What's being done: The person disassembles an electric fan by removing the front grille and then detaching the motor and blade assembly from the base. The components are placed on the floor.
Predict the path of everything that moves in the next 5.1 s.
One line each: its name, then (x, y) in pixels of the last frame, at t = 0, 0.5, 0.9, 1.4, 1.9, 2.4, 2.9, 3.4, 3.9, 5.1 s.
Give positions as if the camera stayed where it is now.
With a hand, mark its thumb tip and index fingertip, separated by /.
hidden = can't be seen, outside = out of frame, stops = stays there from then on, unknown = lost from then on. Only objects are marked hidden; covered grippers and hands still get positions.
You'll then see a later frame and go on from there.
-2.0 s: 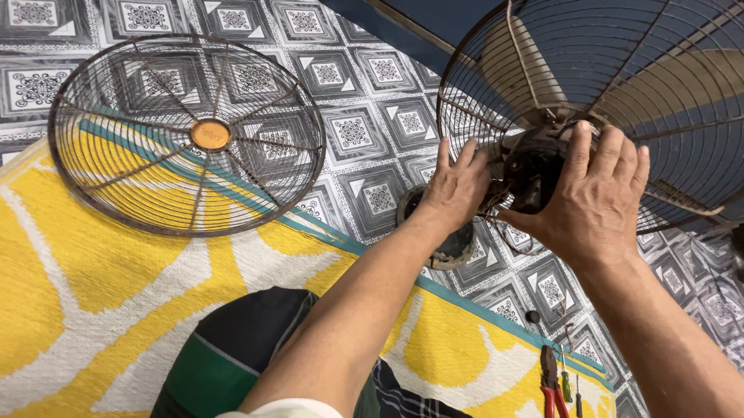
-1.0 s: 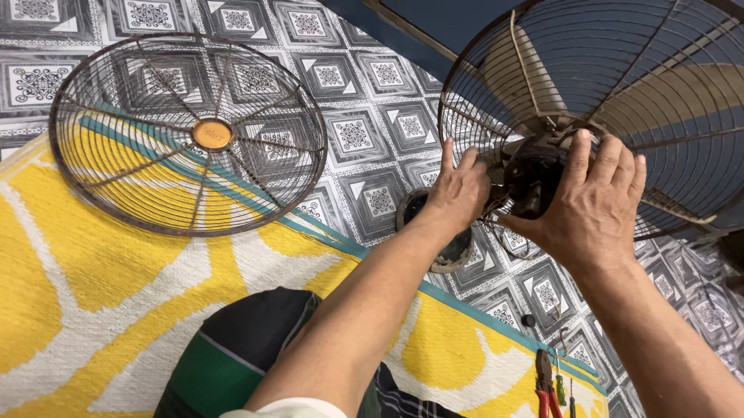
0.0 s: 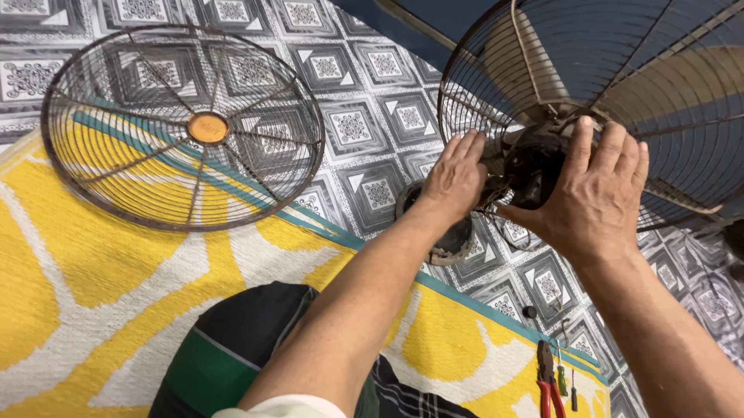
left hand: (471, 164)/(477, 152) (483, 170)/(487, 163) (481, 168)/(486, 149) (481, 171)/(494, 163) (469, 173)/(483, 165) (472, 171)/(479, 172) (461, 185)/(471, 193) (478, 167)/(480, 175) (465, 175)/(472, 178) (481, 163)/(475, 158)

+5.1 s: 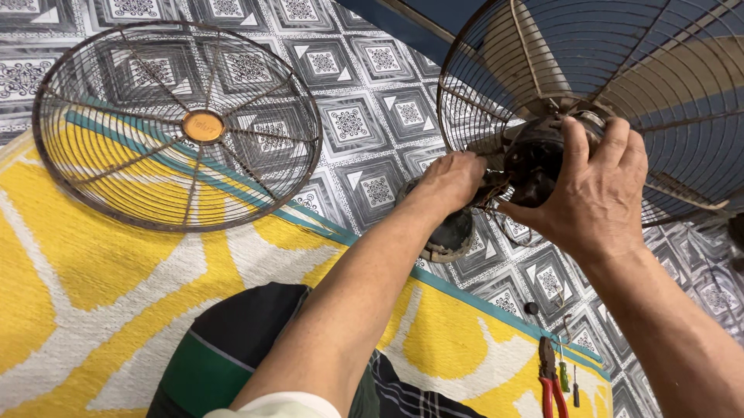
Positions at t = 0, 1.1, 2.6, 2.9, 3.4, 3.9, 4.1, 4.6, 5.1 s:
left hand: (477, 160)/(471, 154) (473, 175)/(473, 178) (480, 185)/(475, 172) (458, 175)/(464, 170) (468, 173)/(477, 165) (469, 174)/(466, 180) (474, 173)/(477, 172) (479, 169)/(482, 167) (468, 172)/(470, 179)
right hand: (507, 215)/(573, 120) (504, 214)/(589, 118) (504, 214)/(583, 118) (504, 211)/(585, 114) (510, 211)/(590, 106) stops

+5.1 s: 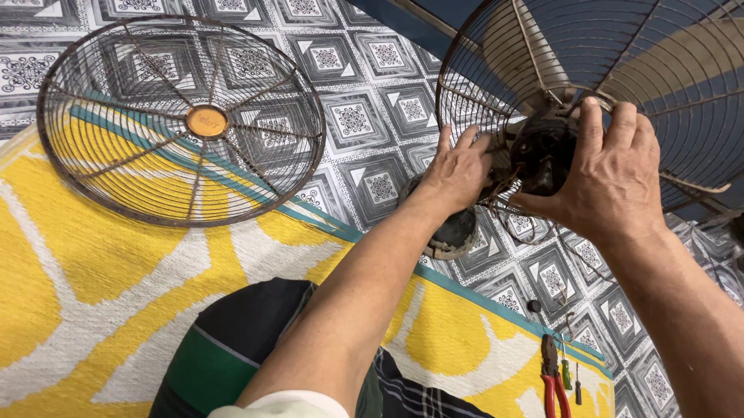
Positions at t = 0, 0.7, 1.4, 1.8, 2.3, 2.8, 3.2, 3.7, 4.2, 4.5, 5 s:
left hand: (469, 168)/(471, 176) (473, 167)/(481, 169) (482, 162)/(487, 159) (485, 158)/(483, 146) (480, 163)/(486, 169) (471, 162)/(499, 150) (471, 172)/(472, 174) (467, 174)/(471, 175) (472, 175)/(475, 174) (477, 170)/(478, 172) (466, 174)/(469, 182)

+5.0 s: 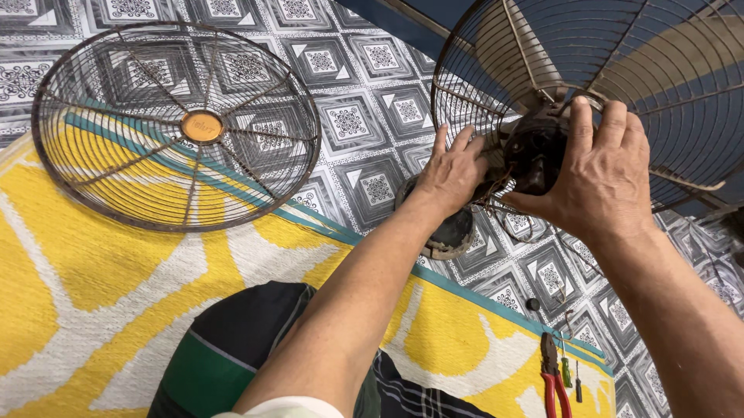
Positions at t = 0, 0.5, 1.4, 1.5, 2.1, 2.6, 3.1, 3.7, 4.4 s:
left hand: (460, 173)/(463, 181) (471, 167)/(473, 169) (469, 166)/(470, 174) (472, 170)/(471, 173) (469, 169)/(478, 172) (470, 166)/(474, 169) (474, 169)/(475, 172) stops

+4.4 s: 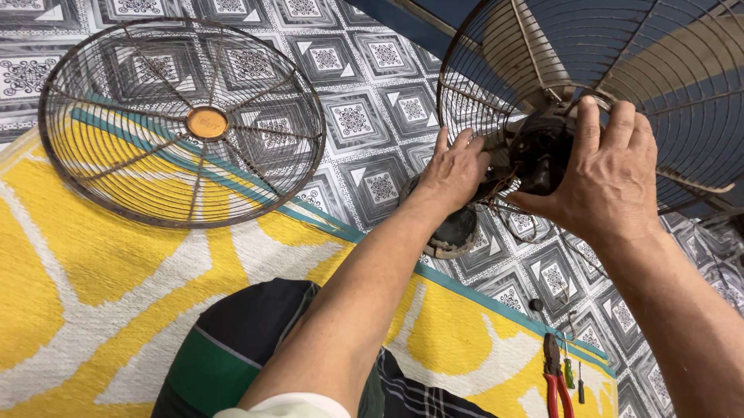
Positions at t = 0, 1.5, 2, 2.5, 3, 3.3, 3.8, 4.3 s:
electric fan with black motor, blades and rear grille: (550, 129) (551, 131) (555, 129) (560, 134) (561, 143) (557, 146) (562, 146) (573, 156)
left hand: (477, 166)/(473, 174) (472, 168)/(472, 175) (453, 133)/(450, 140) (419, 141)/(418, 146) (480, 281)/(475, 267) (511, 315)/(506, 309) (488, 220)/(482, 208) (552, 149)/(562, 125)
right hand: (512, 207)/(595, 103) (511, 208)/(598, 105) (512, 208)/(601, 103) (513, 207)/(599, 103) (511, 207)/(594, 110) (505, 209)/(585, 113) (512, 207)/(595, 111) (559, 183)/(608, 139)

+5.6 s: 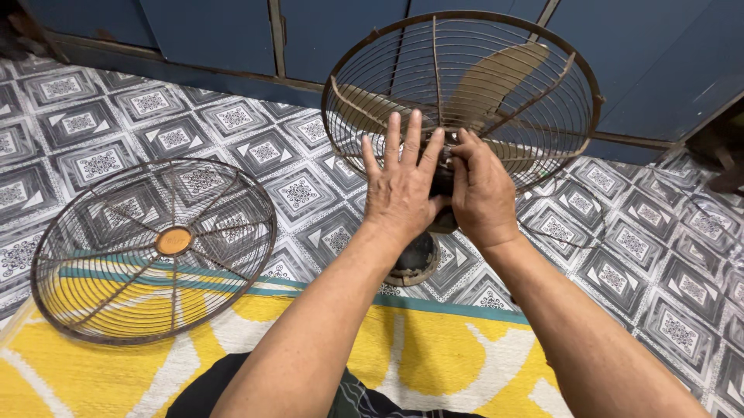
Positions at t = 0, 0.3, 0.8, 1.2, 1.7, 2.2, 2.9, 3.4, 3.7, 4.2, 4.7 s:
electric fan with black motor, blades and rear grille: (442, 157) (451, 167) (442, 167) (441, 161) (445, 163) (445, 170) (430, 162) stops
small dark knob: hidden (481, 179) (551, 270) (518, 282) (505, 283) (508, 293) stops
left hand: (450, 196)/(440, 128) (449, 203)/(441, 130) (444, 201)/(432, 129) (442, 200)/(434, 128) (443, 202)/(440, 132) (439, 207)/(439, 137) (432, 191)/(432, 126) (380, 214)/(387, 199) (384, 219)/(395, 203) (386, 215)/(402, 204) (389, 218)/(400, 218)
right hand: (455, 160)/(459, 150) (481, 186)/(486, 176) (558, 272)/(562, 267) (526, 286)/(522, 283) (512, 282)/(512, 274) (495, 213)/(507, 184) (418, 236)/(441, 137) (423, 239)/(439, 137) (422, 239)/(437, 135) (417, 233)/(422, 144) (415, 233)/(422, 145)

